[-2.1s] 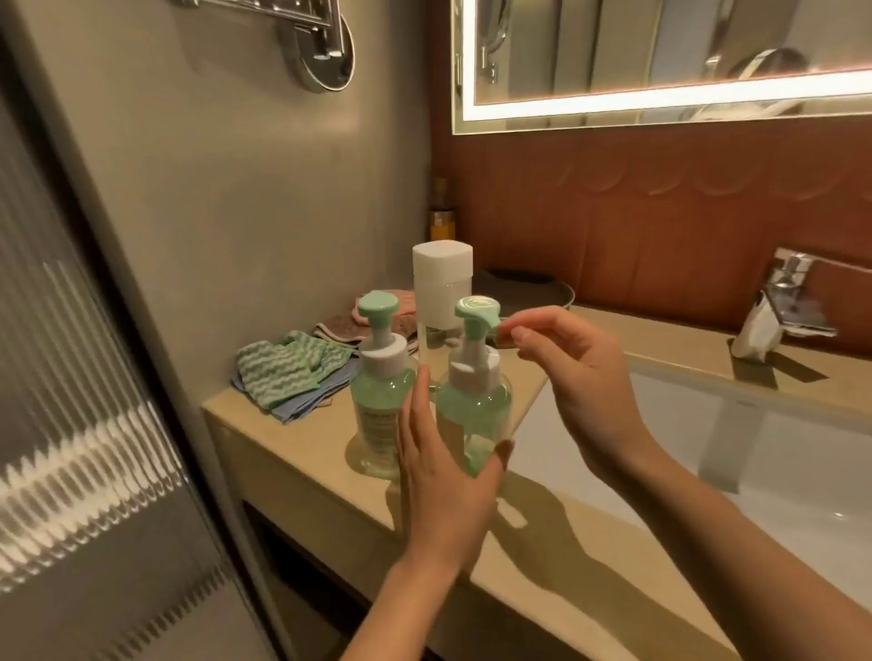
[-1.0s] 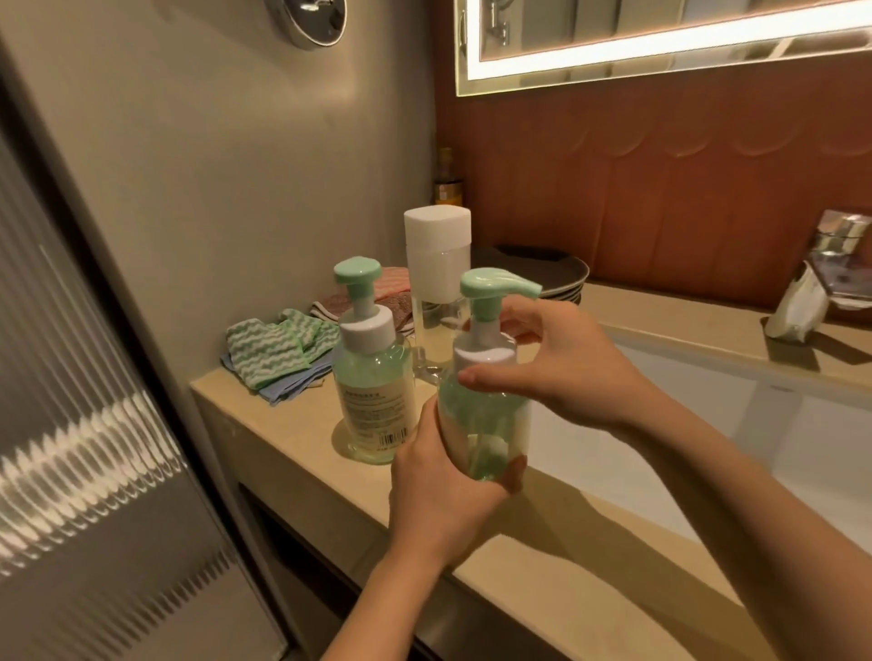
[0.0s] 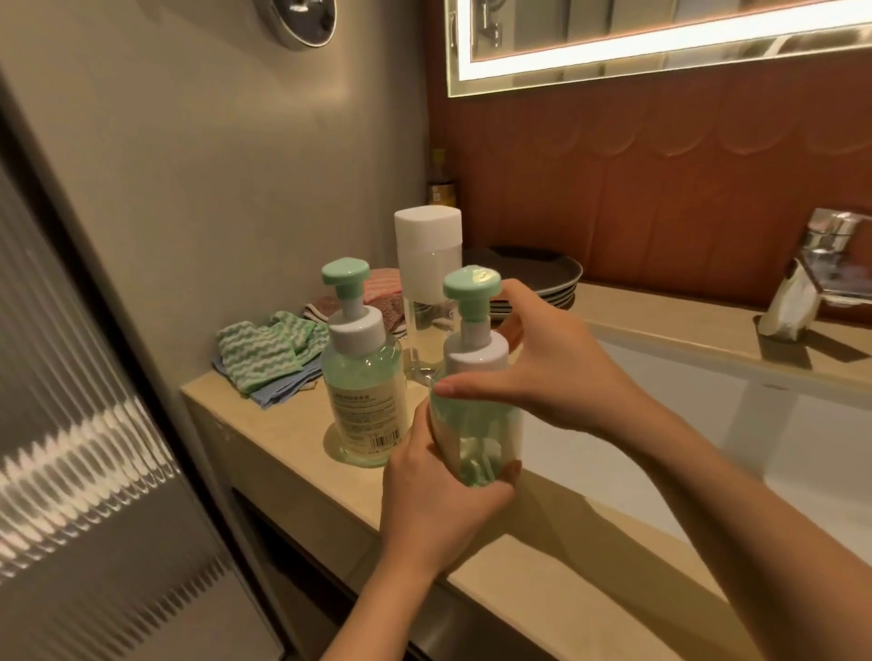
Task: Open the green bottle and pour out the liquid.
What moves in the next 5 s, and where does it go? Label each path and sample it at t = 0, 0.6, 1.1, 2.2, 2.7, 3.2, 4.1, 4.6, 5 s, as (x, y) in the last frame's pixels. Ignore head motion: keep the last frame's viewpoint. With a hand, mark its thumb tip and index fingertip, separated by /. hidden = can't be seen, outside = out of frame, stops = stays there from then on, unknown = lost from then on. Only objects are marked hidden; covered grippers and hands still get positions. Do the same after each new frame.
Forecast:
green translucent bottle: (476, 428) (474, 426) (474, 425) (468, 414) (463, 413) (461, 411) stops
green and white pump head: (474, 324) (476, 323) (475, 323) (514, 263) (620, 235) (538, 317) (442, 349) (456, 343) (467, 339)
left hand: (516, 473)/(463, 399) (521, 469)/(460, 403) (524, 468)/(458, 392) (515, 467)/(448, 392) (512, 460)/(446, 389) (510, 458)/(433, 382) (508, 456)/(423, 374) stops
right hand: (430, 388)/(454, 290) (446, 383)/(443, 298) (445, 381)/(449, 280) (483, 299)/(505, 232) (606, 232)/(618, 226) (512, 348)/(545, 283) (432, 364)/(423, 339) (437, 370)/(419, 336) (465, 388)/(450, 326)

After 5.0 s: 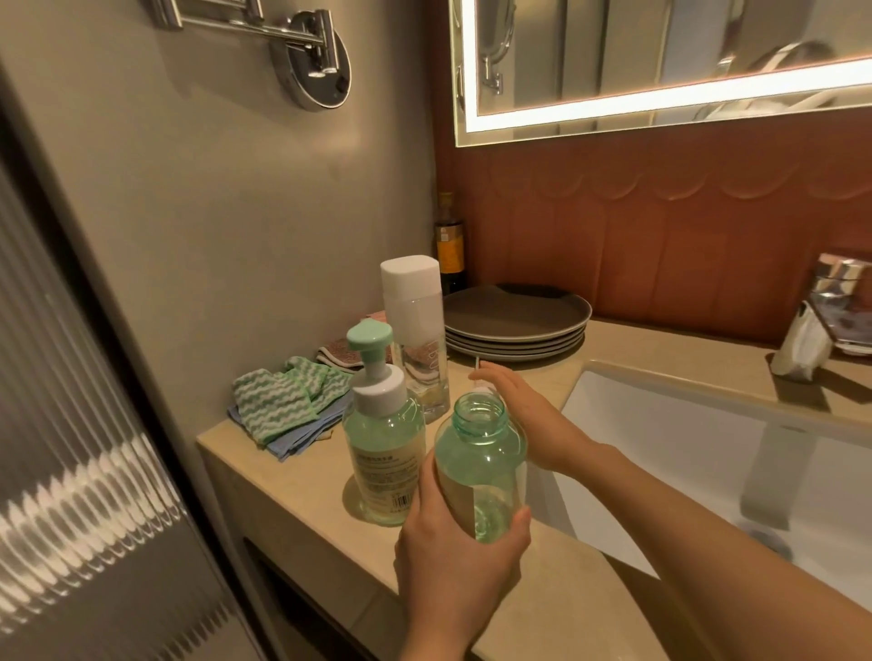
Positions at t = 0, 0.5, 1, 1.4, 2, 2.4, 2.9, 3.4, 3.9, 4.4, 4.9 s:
green translucent bottle: (480, 467) (483, 463) (482, 464) (482, 462) (485, 459) (488, 459) (477, 469) (429, 458) (414, 405) (405, 453) (405, 453)
green and white pump head: (482, 387) hidden hidden hidden hidden hidden hidden hidden hidden (464, 418) (464, 418)
green translucent bottle: (386, 461) (386, 461) (386, 461) (386, 461) (386, 461) (386, 461) (386, 461) (361, 457) (377, 514) (503, 521) (503, 499)
green and white pump head: (375, 368) (375, 368) (375, 368) (375, 368) (375, 368) (375, 368) (375, 368) (349, 366) (355, 408) (501, 428) (504, 412)
left hand: (534, 519)/(444, 433) (535, 504)/(438, 431) (531, 503)/(437, 429) (535, 504)/(440, 429) (534, 498)/(438, 424) (540, 517)/(429, 420) (431, 523)/(372, 463) (400, 456)/(332, 391) (445, 534)/(354, 431) (591, 554)/(475, 447) (591, 533)/(470, 431)
right hand: (482, 436)/(465, 374) (526, 440)/(498, 402) (508, 437)/(507, 426) (477, 451)/(473, 451) (510, 425)/(495, 412) (499, 437)/(501, 374) (453, 449)/(475, 381) (406, 445)/(428, 378) (408, 410)/(433, 344) (540, 382)/(523, 379) (449, 463)/(471, 379)

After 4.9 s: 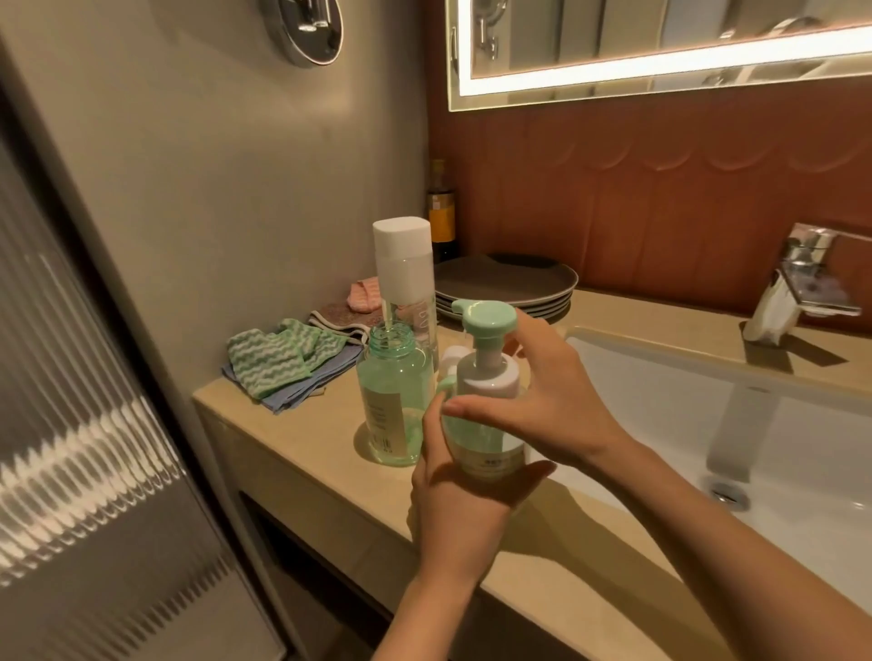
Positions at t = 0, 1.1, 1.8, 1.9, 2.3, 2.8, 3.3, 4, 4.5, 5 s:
green and white pump head: (488, 353) (491, 353) (489, 347) (490, 348) (491, 347) (491, 338) (584, 261) (640, 259) (544, 351) (484, 360)
left hand: (564, 465)/(457, 378) (554, 461)/(464, 386) (555, 468)/(462, 388) (555, 467)/(462, 390) (557, 468)/(463, 392) (557, 468)/(465, 387) (561, 475)/(472, 394) (560, 482)/(467, 393) (560, 478)/(460, 387) (566, 486)/(454, 386)
right hand: (436, 397)/(458, 326) (454, 406)/(450, 326) (452, 395)/(504, 265) (464, 395)/(494, 273) (461, 392)/(501, 261) (462, 379)/(510, 243) (570, 263)/(594, 210) (622, 258)/(698, 209) (518, 365)/(545, 334) (468, 390)/(486, 362)

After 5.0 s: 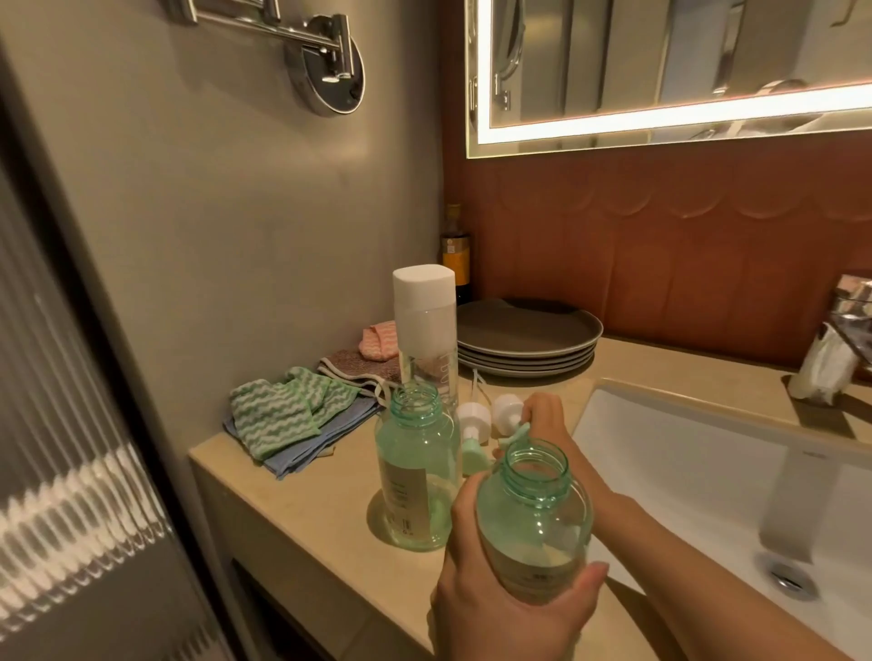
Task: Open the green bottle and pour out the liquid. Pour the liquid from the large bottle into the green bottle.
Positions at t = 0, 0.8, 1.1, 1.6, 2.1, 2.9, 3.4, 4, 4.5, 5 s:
green translucent bottle: (534, 527) (544, 544) (529, 534) (480, 513) (468, 492) (473, 495) outside stops
large clear frosted bottle: (428, 357) (428, 357) (428, 357) (428, 357) (429, 355) (445, 302) (642, 340) outside outside outside
white squarish cap: (424, 288) (424, 288) (424, 288) (424, 288) (425, 286) (457, 196) (662, 169) (654, 451) (602, 473) (662, 514)
left hand: (640, 604)/(495, 468) (640, 592)/(479, 471) (600, 545)/(456, 469) (548, 521)/(426, 473) (542, 518)/(422, 472) (547, 529)/(425, 475) (609, 559)/(464, 469) outside/(539, 516) outside/(529, 569) outside/(632, 637)
right hand: (494, 453)/(515, 423) (528, 441)/(519, 395) (533, 424)/(518, 394) (498, 385)/(486, 372) (408, 365)/(455, 287) (415, 287)/(461, 223) (586, 309)/(653, 204) unknown

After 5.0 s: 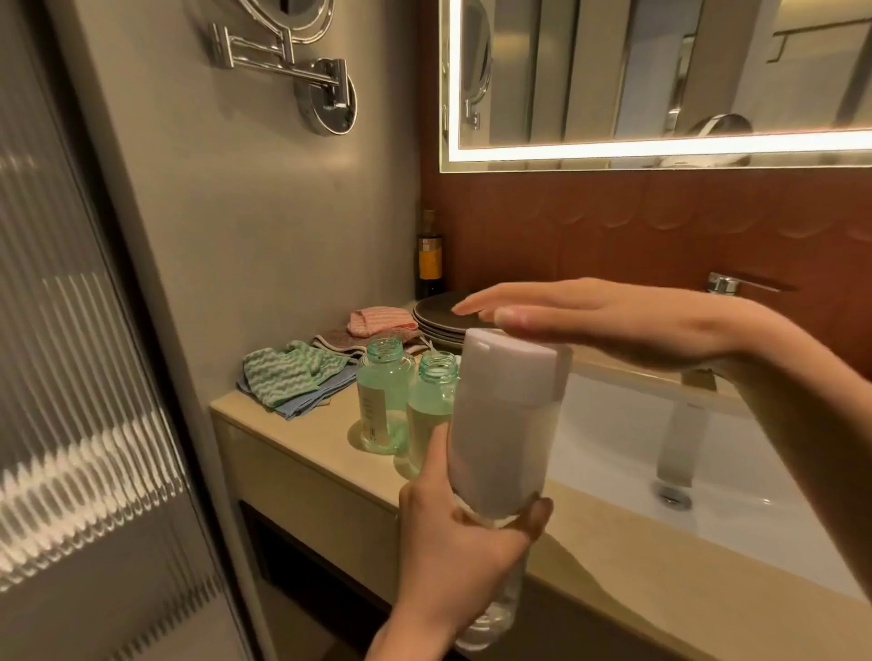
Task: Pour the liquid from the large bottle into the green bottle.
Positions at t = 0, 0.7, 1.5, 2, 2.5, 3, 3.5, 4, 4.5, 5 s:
green translucent bottle: (433, 412) (433, 412) (433, 412) (433, 412) (433, 412) (432, 419) (464, 416) (480, 405) stops
large clear frosted bottle: (496, 499) (482, 529) (457, 535) (408, 534) (373, 502) (361, 450) (356, 415) (355, 414) (350, 404) (342, 398)
white squarish cap: (515, 364) (510, 410) (516, 366) (545, 503) (544, 510) stops
left hand: (567, 520)/(504, 429) (542, 554)/(474, 470) (514, 563)/(461, 486) (462, 552)/(408, 482) (425, 517)/(372, 451) (409, 473)/(361, 398) (388, 451)/(365, 366) (386, 450)/(370, 368) (374, 443)/(368, 359) (358, 436)/(371, 353)
right hand: (479, 327)/(438, 315) (428, 373)/(501, 409) (481, 382)/(477, 340) (527, 523)/(503, 425) (444, 436)/(468, 357) (411, 400)/(430, 363) (438, 421)/(439, 370) (444, 423)/(438, 380) stops

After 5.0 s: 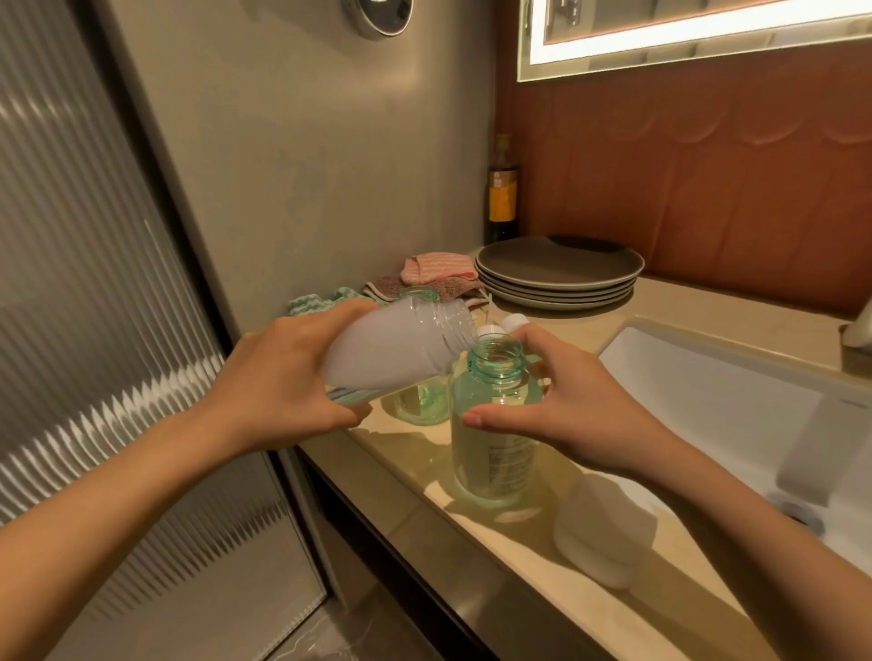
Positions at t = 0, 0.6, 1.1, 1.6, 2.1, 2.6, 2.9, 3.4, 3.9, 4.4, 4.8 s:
large clear frosted bottle: (352, 364) (346, 349) (344, 344) (343, 339) (343, 337) (342, 336) stops
left hand: (369, 411)/(389, 311) (355, 401)/(389, 310) (354, 397)/(391, 306) (350, 388)/(388, 303) (352, 384)/(387, 298) stops

